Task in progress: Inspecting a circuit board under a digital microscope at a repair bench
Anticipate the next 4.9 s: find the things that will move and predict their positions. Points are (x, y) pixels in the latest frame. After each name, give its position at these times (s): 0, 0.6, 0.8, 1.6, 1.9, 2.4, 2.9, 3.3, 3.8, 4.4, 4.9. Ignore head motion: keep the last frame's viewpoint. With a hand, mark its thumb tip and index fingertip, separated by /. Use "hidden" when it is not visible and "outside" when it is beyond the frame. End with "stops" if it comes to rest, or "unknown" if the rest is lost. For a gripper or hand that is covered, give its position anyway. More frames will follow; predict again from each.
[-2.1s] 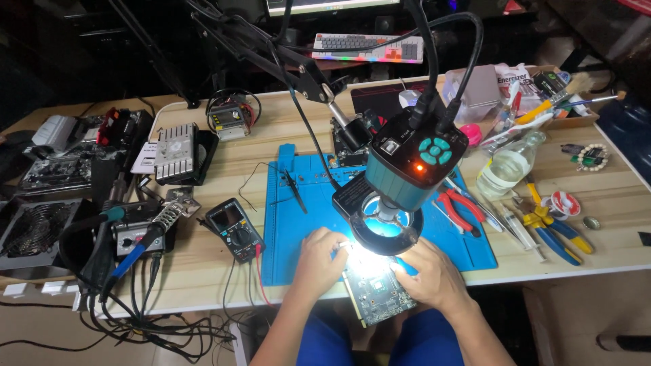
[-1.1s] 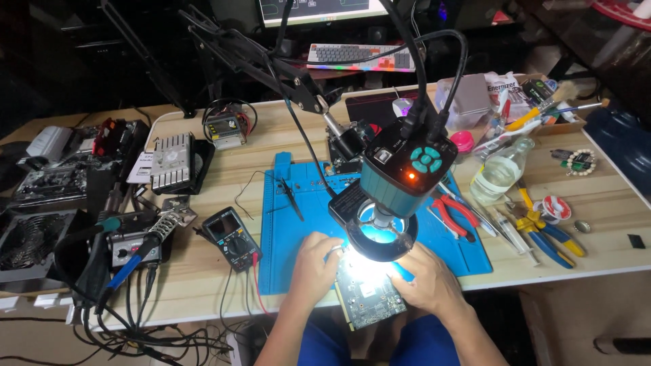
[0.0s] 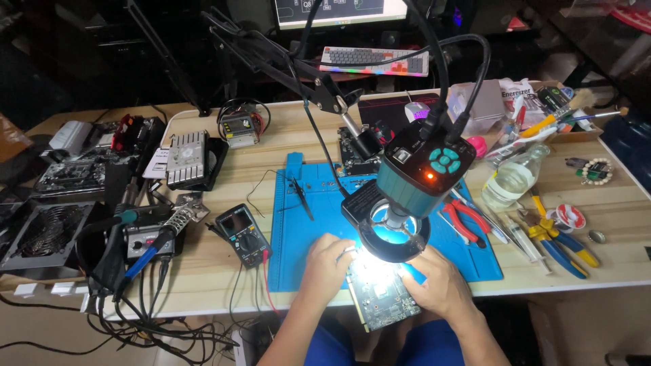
graphics card circuit board: (379, 289) (381, 289) (383, 289) (384, 289) (384, 289) (383, 287) (379, 285) (380, 286) (379, 284) (374, 281) (367, 283)
right hand: (407, 273)/(402, 264) (410, 272)/(401, 259) (410, 268)/(403, 260) (413, 266)/(413, 269) (412, 266)/(412, 267) (411, 266)/(410, 265) (390, 303)/(391, 251) (395, 325)/(391, 260) (392, 321)/(395, 266) (389, 316)/(393, 271) (392, 316)/(390, 278)

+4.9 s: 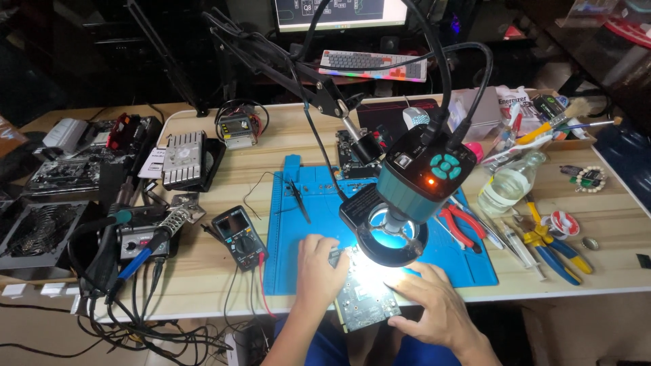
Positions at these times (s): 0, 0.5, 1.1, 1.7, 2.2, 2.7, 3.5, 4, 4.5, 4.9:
left hand: (343, 254)/(337, 244) (352, 264)/(344, 245) (350, 257)/(340, 246) (348, 256)/(340, 245) stops
right hand: (389, 323)/(387, 284) (387, 319)/(388, 286) (381, 316)/(390, 286) (382, 314)/(391, 286) stops

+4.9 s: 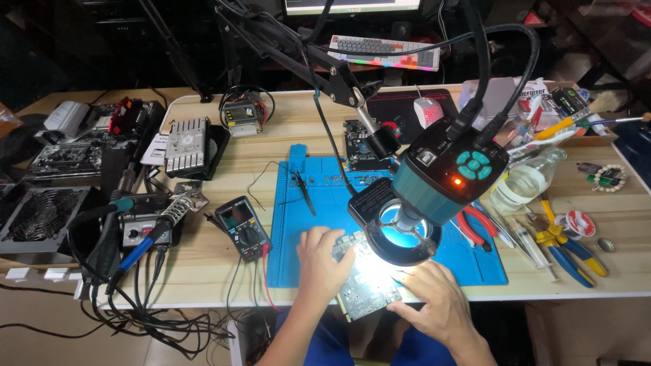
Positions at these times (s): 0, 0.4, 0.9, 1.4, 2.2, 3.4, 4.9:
graphics card circuit board: (365, 277) (368, 274) (368, 271) (366, 268) (365, 261) (370, 252) (380, 253)
left hand: (350, 249)/(343, 233) (349, 249)/(342, 231) (349, 248)/(341, 230) (349, 246)/(337, 225) (346, 254)/(331, 223) (331, 245)/(332, 223) (341, 239)/(340, 228)
right hand: (389, 305)/(396, 280) (391, 300)/(396, 277) (393, 297)/(396, 272) (389, 300)/(387, 255) (390, 281)/(398, 263) (406, 264)/(410, 256) (413, 266)/(419, 257)

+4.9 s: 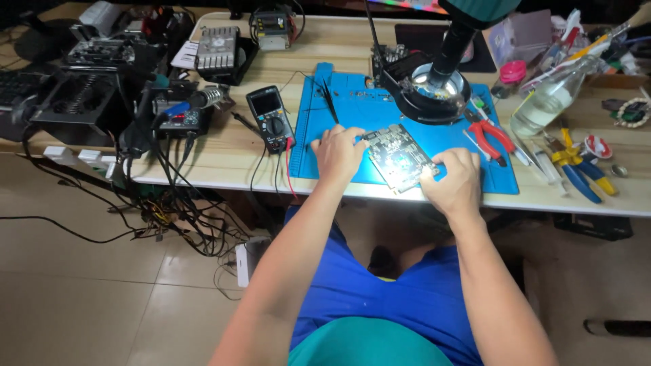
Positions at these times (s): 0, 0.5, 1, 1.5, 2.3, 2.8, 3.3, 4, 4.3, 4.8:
left hand: (363, 144)/(362, 135) (367, 143)/(362, 135) (367, 143)/(362, 136) (370, 143)/(362, 134) (376, 148)/(365, 134) (378, 150)/(367, 133) (379, 149)/(363, 138) (382, 151)/(360, 140) stops
right hand: (430, 172)/(436, 163) (429, 172)/(436, 160) (430, 172)/(435, 161) (429, 172)/(435, 161) (434, 168)/(438, 158) (433, 160)/(444, 149) (432, 164)/(439, 150) (422, 167)/(436, 147) (421, 168)/(432, 148) (422, 171)/(425, 153)

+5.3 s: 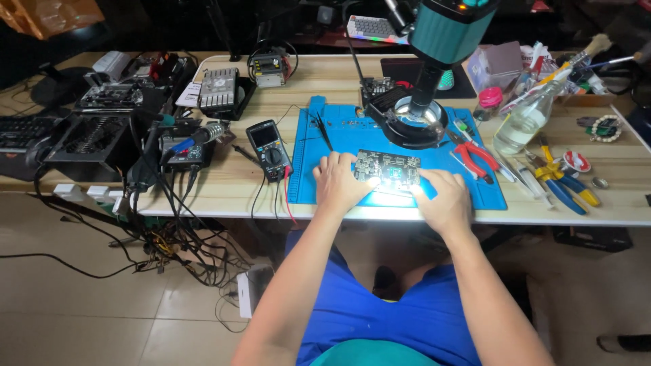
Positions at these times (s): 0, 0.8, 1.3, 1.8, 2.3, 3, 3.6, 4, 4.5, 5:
left hand: (377, 182)/(355, 162) (368, 181)/(356, 160) (379, 180)/(356, 164) (379, 181)/(356, 163) (370, 181)/(357, 161) (376, 182)/(355, 162) (371, 175)/(356, 163) (362, 171)/(355, 163) stops
right hand: (419, 190)/(418, 173) (416, 101)/(427, 76) (413, 101)/(422, 84) (411, 100)/(424, 82) (418, 104)/(428, 83) (417, 177)/(423, 167) (404, 189)/(410, 174) stops

